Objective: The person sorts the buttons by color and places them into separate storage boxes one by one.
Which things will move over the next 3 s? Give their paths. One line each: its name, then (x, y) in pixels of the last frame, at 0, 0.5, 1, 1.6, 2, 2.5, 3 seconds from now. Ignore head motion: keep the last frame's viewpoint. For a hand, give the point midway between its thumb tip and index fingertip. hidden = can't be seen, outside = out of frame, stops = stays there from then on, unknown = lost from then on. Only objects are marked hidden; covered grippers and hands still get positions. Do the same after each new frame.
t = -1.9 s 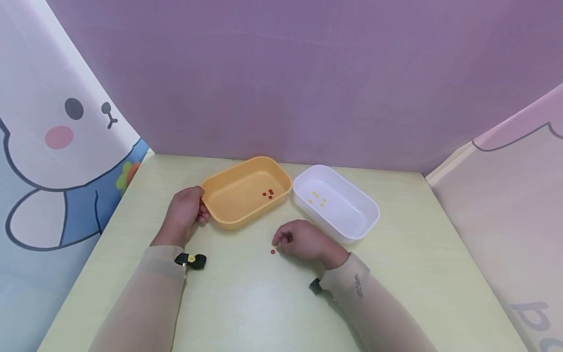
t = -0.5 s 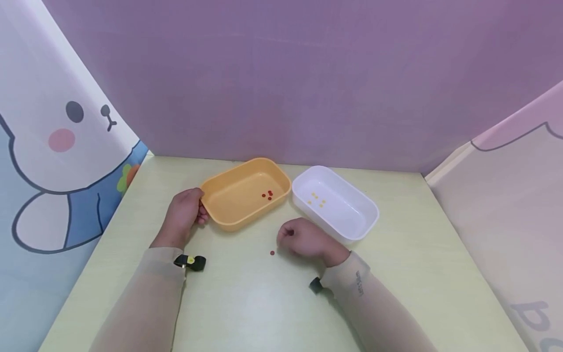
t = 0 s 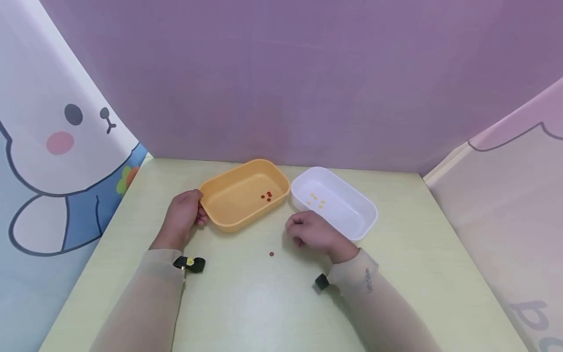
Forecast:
small yellow button: (287, 230) (310, 205) (330, 183) (333, 181) (323, 190) (310, 201) (310, 201)
right hand: (287, 233) (309, 203) (331, 183) (334, 180) (335, 181) (333, 181) (312, 193)

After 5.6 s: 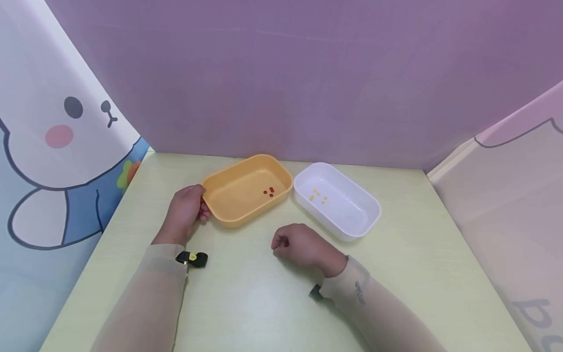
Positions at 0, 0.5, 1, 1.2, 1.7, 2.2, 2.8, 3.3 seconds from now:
small red button: (274, 251) (276, 251) (277, 250) (278, 249) (279, 241) (280, 230) (281, 210) (280, 189)
right hand: (273, 252) (276, 250) (276, 248) (277, 247) (280, 238) (281, 226) (281, 207) (279, 188)

